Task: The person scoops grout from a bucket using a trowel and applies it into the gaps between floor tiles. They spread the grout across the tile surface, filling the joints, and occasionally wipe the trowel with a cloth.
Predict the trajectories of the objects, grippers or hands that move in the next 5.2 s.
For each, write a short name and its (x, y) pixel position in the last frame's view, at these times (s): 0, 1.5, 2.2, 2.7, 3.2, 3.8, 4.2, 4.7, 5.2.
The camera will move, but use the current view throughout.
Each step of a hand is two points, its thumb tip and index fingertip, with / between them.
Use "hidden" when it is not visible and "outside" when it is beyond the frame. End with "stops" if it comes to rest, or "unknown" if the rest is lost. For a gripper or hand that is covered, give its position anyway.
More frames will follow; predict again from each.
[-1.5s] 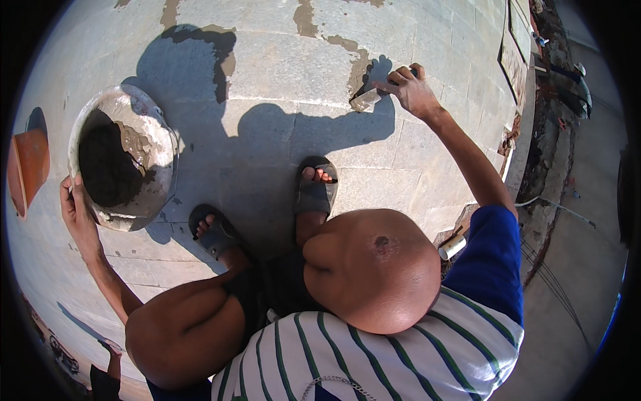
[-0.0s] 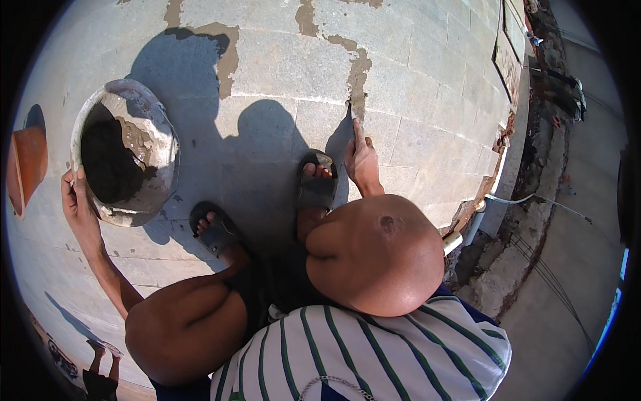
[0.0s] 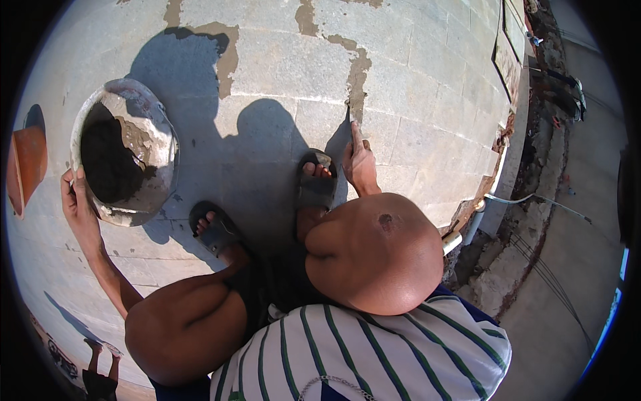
white grout bucket: (125, 152) (121, 155) (131, 149) (112, 161) (108, 144) (119, 124) (127, 138) (124, 120) (126, 141)
small flat trowel: (356, 122) (355, 138) (281, 127) (135, 161) (198, 159) (302, 162) (308, 164) (303, 132) (288, 157)
left hand: (75, 173)/(81, 173) (75, 169)/(81, 171) (89, 157)/(95, 157) (84, 162)/(90, 161) (107, 114)/(108, 116) (78, 107)/(80, 117) (87, 107)/(83, 108) (87, 92)/(84, 93) (97, 110)/(93, 110)
right hand: (351, 148)/(356, 126) (351, 155)/(355, 131) (300, 156)/(287, 129) (147, 151)/(139, 151) (144, 157)/(148, 149) (313, 177)/(306, 152) (302, 184)/(313, 164) (294, 157)/(304, 132) (282, 179)/(295, 157)

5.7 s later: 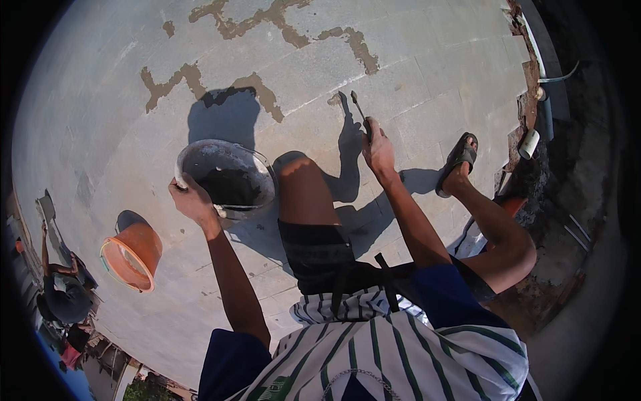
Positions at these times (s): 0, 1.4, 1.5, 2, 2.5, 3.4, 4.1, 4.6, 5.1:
white grout bucket: (226, 178) (223, 182) (226, 177) (225, 180) (219, 193) (215, 207) (217, 204) (218, 201) (214, 205)
small flat trowel: (363, 115) (360, 146) (370, 128) (353, 140) (296, 146) (285, 186) (357, 135) (362, 146) (348, 129)
left hand: (184, 173)/(180, 178) (181, 175)/(177, 178) (184, 169)/(180, 172) (185, 171)/(180, 174) (182, 185)/(177, 184) (179, 217)/(178, 212) unknown
right hand: (365, 138)/(369, 120) (370, 147)/(362, 151) (374, 135)/(373, 131) (357, 158)/(359, 139) (311, 157)/(304, 144) (299, 186)/(290, 184) (360, 153)/(361, 136) (362, 162)/(367, 146) (332, 153)/(350, 129)

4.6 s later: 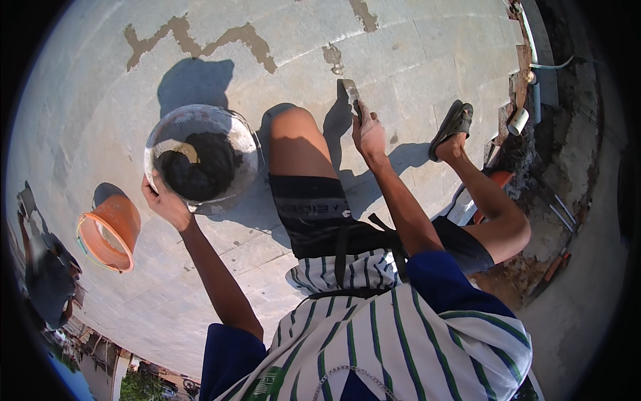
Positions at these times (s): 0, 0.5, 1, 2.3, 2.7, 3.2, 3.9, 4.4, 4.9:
white grout bucket: (201, 157) (197, 164) (200, 163) (196, 165) (199, 161) (205, 166) (201, 177) (206, 173) (207, 169)
small flat trowel: (356, 101) (343, 83) (333, 91) (348, 105) (353, 110) (334, 56) (355, 100) (333, 61) (358, 112)
left hand: (154, 171)/(153, 170) (149, 184)/(148, 183) (151, 179)/(149, 180) (147, 185)/(148, 184) (150, 181)/(150, 179) (161, 191)/(161, 184) (166, 212)/(165, 206) (168, 206)/(166, 200) (170, 203)/(168, 197)
right hand: (356, 117)/(361, 101) (325, 107)/(345, 83) (321, 116)/(332, 96) (348, 131)/(349, 106) (354, 134)/(355, 111) (338, 68)/(336, 55) (357, 113)/(353, 97) (334, 73)/(330, 58) (357, 119)/(360, 115)

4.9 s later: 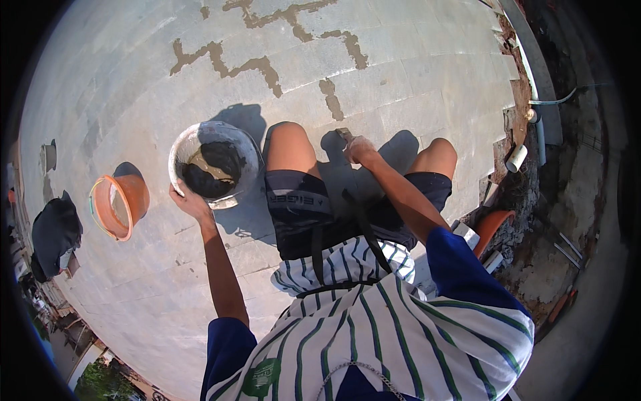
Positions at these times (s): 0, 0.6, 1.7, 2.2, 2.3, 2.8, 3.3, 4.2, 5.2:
small flat trowel: (350, 140) (341, 107) (333, 96) (343, 130) (348, 137) (334, 86) (342, 132) (349, 134) (351, 135)
left hand: (178, 180)/(177, 178) (178, 186)/(178, 184) (173, 194)/(173, 192) (179, 188)/(178, 184) (181, 186)/(179, 184) (181, 183)/(179, 181) (180, 185)/(179, 183) (180, 192)/(178, 190) (178, 186)/(178, 184)
right hand: (347, 146)/(352, 144) (340, 115)/(342, 114) (338, 115)/(336, 94) (342, 143)/(342, 129) (347, 150)/(346, 135) (337, 97)/(336, 89) (346, 137)/(343, 133) (352, 144)/(351, 136) (358, 157)/(355, 138)

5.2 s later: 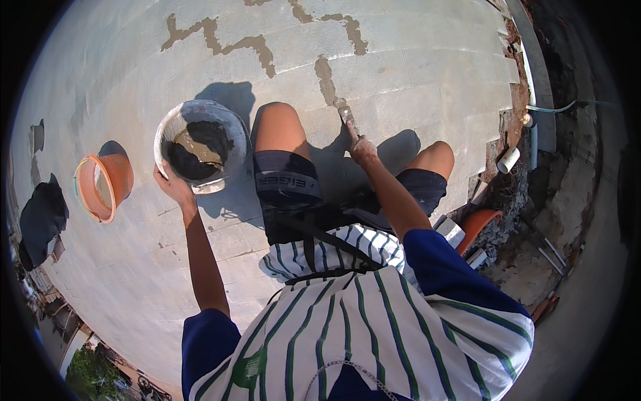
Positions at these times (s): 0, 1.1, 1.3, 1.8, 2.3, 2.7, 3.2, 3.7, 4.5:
white grout bucket: (201, 146) (201, 145) (202, 145) (208, 136) (205, 143) (200, 149) (200, 151) (203, 147) (190, 154)
small flat trowel: (348, 118) (361, 110) (360, 113) (367, 110) (284, 108) (219, 155) (222, 156) (220, 157) (293, 130)
left hand: (164, 162)/(163, 159) (162, 166)/(162, 162) (163, 165)/(161, 163) (170, 149)/(168, 147) (165, 162)/(164, 158) (168, 169)/(168, 165) (170, 163)/(167, 157) (171, 164)/(169, 157) (159, 178)/(159, 177)
right hand: (353, 142)/(352, 122) (367, 129)/(362, 109) (367, 132)/(361, 113) (362, 124)/(372, 107) (291, 127)/(287, 106) (234, 164)/(228, 157) (233, 157)/(237, 156) (228, 166)/(231, 162) (302, 135)/(288, 120)

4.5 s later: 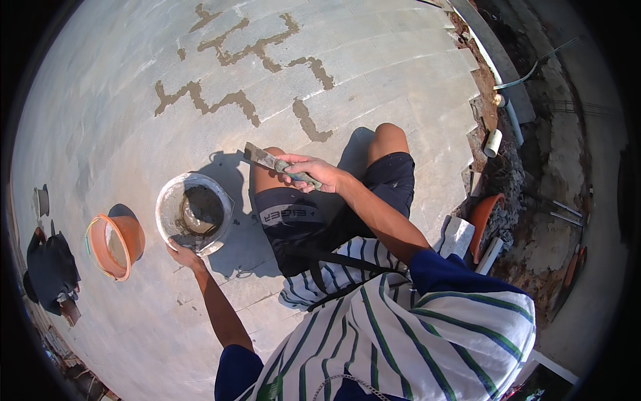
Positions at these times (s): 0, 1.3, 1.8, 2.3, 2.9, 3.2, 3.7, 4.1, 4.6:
white grout bucket: (194, 214) (176, 237) (177, 243) (178, 239) (180, 234) stops
small flat trowel: (280, 166) (354, 91) (356, 83) (351, 88) (360, 89) (354, 80) (338, 91) (342, 98) (351, 83)
left hand: (169, 238)/(169, 238) (155, 256)/(154, 255) (157, 260)/(161, 254) unknown
right hand: (290, 169)/(275, 160) (362, 104)/(359, 94) (360, 91)/(360, 88) (356, 99)/(351, 88) (364, 97)/(361, 90) (361, 85)/(362, 89) (345, 98)/(340, 91) (348, 111)/(345, 99) (351, 97)/(356, 101)

